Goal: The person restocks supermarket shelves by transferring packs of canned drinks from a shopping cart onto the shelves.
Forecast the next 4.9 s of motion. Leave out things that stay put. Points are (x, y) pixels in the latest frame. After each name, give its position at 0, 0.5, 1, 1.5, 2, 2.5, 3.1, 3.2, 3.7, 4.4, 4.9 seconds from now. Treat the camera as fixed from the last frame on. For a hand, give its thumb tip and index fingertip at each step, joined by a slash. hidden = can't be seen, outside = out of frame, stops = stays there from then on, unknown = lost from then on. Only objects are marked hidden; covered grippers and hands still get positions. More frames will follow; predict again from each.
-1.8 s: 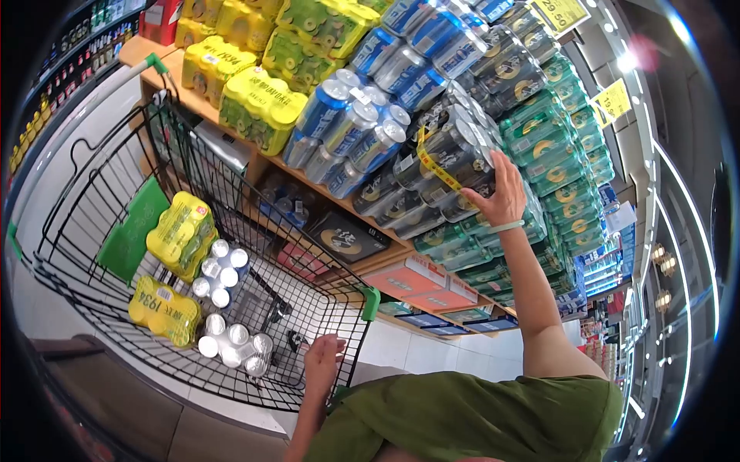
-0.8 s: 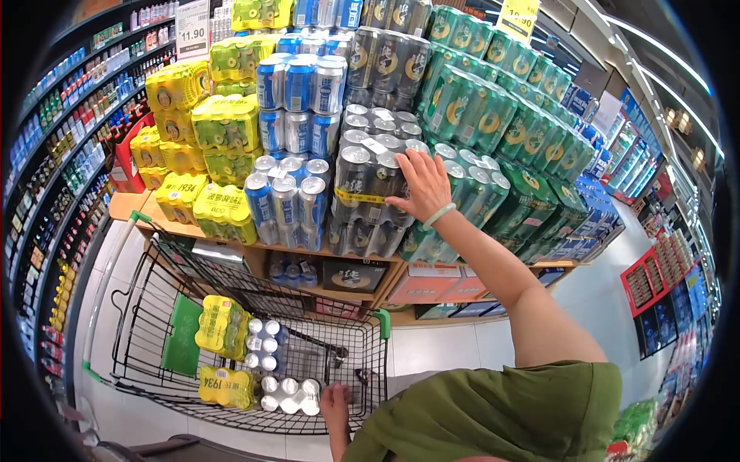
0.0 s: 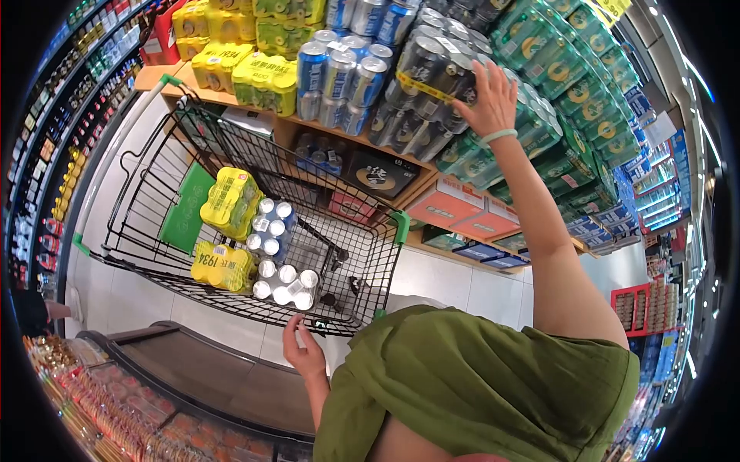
blue six-pack of cans: (272, 229) (272, 229) (272, 229) (272, 229) (272, 229) (272, 229) (272, 229) (272, 229) (272, 229) (272, 229) (234, 221)
wire shopping cart with green trim: (249, 219) (249, 219) (249, 219) (249, 211) (241, 223) (244, 226) (237, 220) (233, 219) (217, 215) stops
left hand: (302, 326)/(299, 316) (284, 321)/(267, 312) (287, 309)/(278, 302) (287, 308)/(278, 300) (283, 309)/(275, 295) (282, 310)/(276, 296) (274, 309)/(271, 300) (271, 310)/(267, 300) (252, 314)/(244, 304) (217, 272)/(207, 282) (237, 218)/(221, 235)
right hand: (459, 100)/(477, 63) (448, 170)/(446, 145) (402, 257)/(418, 255) (387, 257)/(392, 264) (381, 245)/(381, 256) (376, 247)/(380, 258) (361, 246)/(372, 251) (359, 246)/(370, 254) (342, 258)/(359, 265) (254, 198)/(263, 200) (241, 191)/(251, 198)

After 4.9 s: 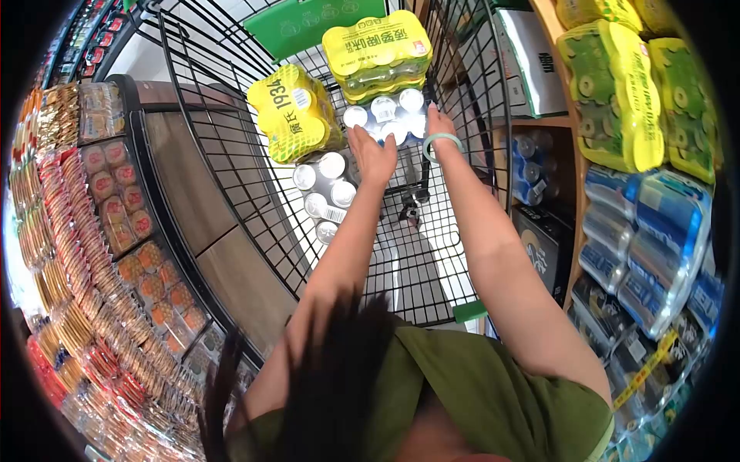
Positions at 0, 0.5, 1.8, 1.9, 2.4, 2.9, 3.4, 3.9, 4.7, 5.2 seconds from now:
blue six-pack of cans: (386, 118) (387, 118) (400, 150) (399, 152) (401, 153) (405, 155) (400, 169) (414, 239) hidden hidden
left hand: (392, 135)/(355, 125) (372, 123)/(340, 129) (368, 150)/(361, 152) (366, 152)/(361, 156) (364, 152)/(366, 153) (365, 154)/(370, 153) (347, 171)/(360, 161) (266, 254)/(304, 202) unknown
right hand: (431, 103)/(431, 116) (426, 101)/(425, 118) (433, 142)/(438, 148) (434, 145)/(438, 151) (435, 146)/(439, 151) (446, 151)/(447, 156) (450, 174)/(457, 172) (479, 309)/(512, 265) unknown

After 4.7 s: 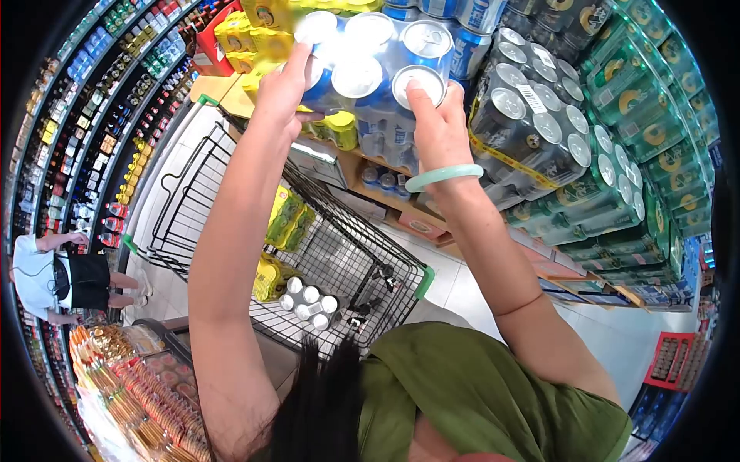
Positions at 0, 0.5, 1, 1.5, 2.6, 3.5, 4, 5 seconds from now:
blue six-pack of cans: (370, 69) (402, 61) (412, 54) (415, 58) (415, 62) (407, 60) (408, 67) (403, 74)
left hand: (307, 40)/(312, 62) (358, 18)/(350, 42) (369, 22)/(360, 42) (372, 25)/(367, 46) (370, 26)/(362, 42) (356, 91)/(344, 82) (368, 90)/(362, 81) (317, 255)/(321, 251)
right hand: (411, 86)/(426, 87) (424, 80)/(442, 85) (431, 69)/(466, 77) (420, 92)/(485, 77) (413, 119)/(435, 88) (425, 246)/(423, 231) (419, 250)/(417, 238) (413, 271)/(411, 266)

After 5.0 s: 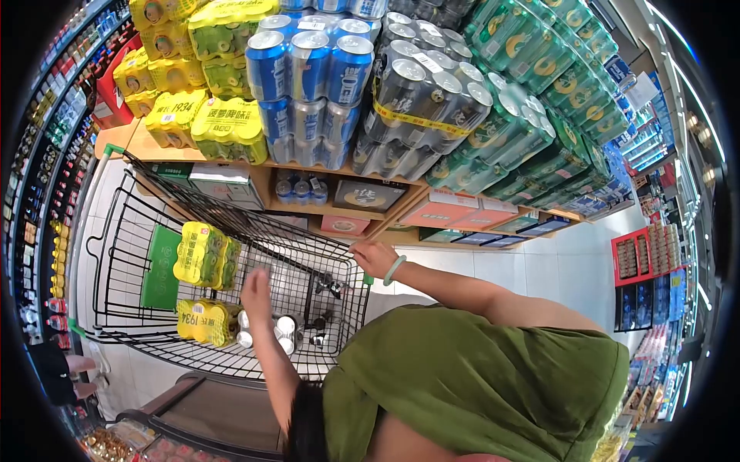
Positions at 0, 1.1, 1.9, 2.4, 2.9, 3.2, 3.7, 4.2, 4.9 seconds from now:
black six-pack of cans: (273, 334) (258, 333) (255, 327) (260, 316) (263, 301) (269, 300) (272, 292) stops
left hand: (261, 273)/(263, 269) (275, 333)/(260, 349) (278, 316)/(279, 332) (278, 317)/(281, 314) (251, 326)/(252, 320) (251, 316)/(254, 313) (254, 314)/(260, 306) unknown
right hand: (358, 255)/(354, 252) (304, 304)/(304, 296) (266, 308)/(275, 297) (259, 281)/(270, 276) (282, 261)/(286, 265) (281, 260)/(278, 273) (286, 250)/(275, 265) (278, 246)/(271, 264) (284, 244)/(276, 259)

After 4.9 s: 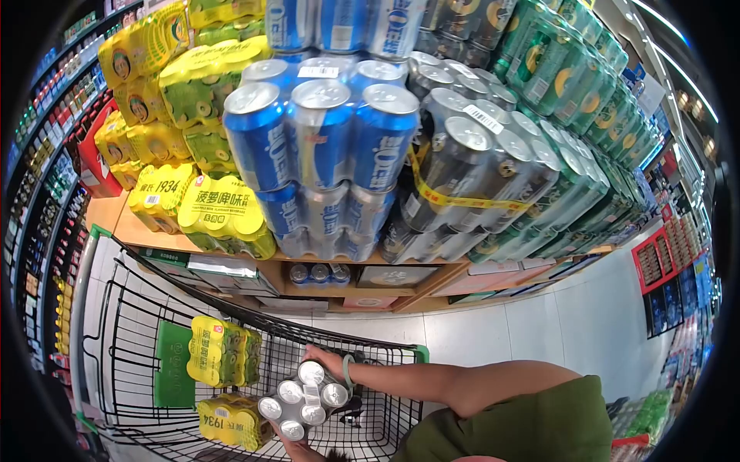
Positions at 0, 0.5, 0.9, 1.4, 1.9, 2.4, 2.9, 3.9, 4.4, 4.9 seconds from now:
black six-pack of cans: (302, 400) (310, 453) outside (606, 180) (549, 87) (526, 78) (531, 77) (546, 76) (533, 76) (536, 78)
right hand: (308, 346)/(301, 362) (305, 368)/(297, 400) (425, 354)/(353, 371) (592, 38)/(568, 41) (548, 34)/(527, 30) (538, 39)/(518, 36) (563, 40)/(530, 44) (589, 45)/(549, 43) (584, 44)/(547, 45) (596, 50)/(559, 46)

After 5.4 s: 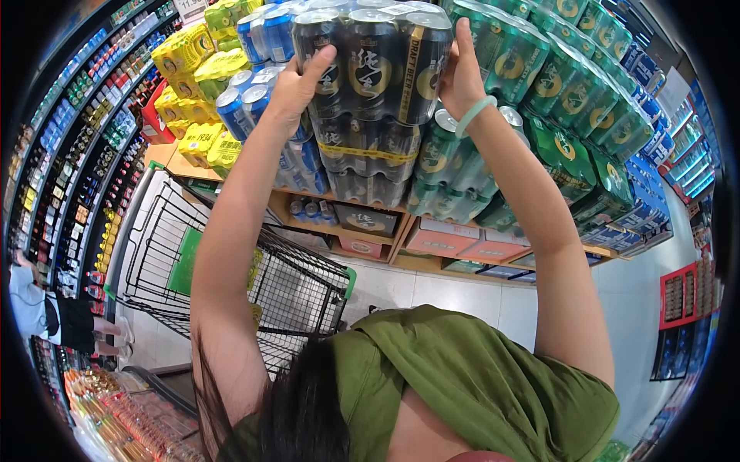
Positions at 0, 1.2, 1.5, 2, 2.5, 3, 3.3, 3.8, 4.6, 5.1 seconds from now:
black six-pack of cans: (372, 62) (376, 47) (374, 54) (375, 45) (374, 38) (378, 33) (380, 30) (380, 27) stops
left hand: (327, 50)/(323, 57) (340, 36)/(328, 29) (340, 38)/(326, 29) (350, 77)/(330, 60) (348, 74)/(334, 56) (349, 70)/(335, 49) (350, 63)/(335, 43) (354, 59)/(334, 43) (359, 48)/(340, 41) (361, 50)/(334, 56)
right hand: (461, 23)/(420, 32) (396, 61)/(433, 30) (396, 63)/(431, 34) (401, 91)/(437, 60) (405, 83)/(434, 62) (406, 74)/(431, 55) (405, 67)/(432, 51) (406, 65)/(438, 61) (408, 57)/(429, 59) (408, 56)/(427, 57)

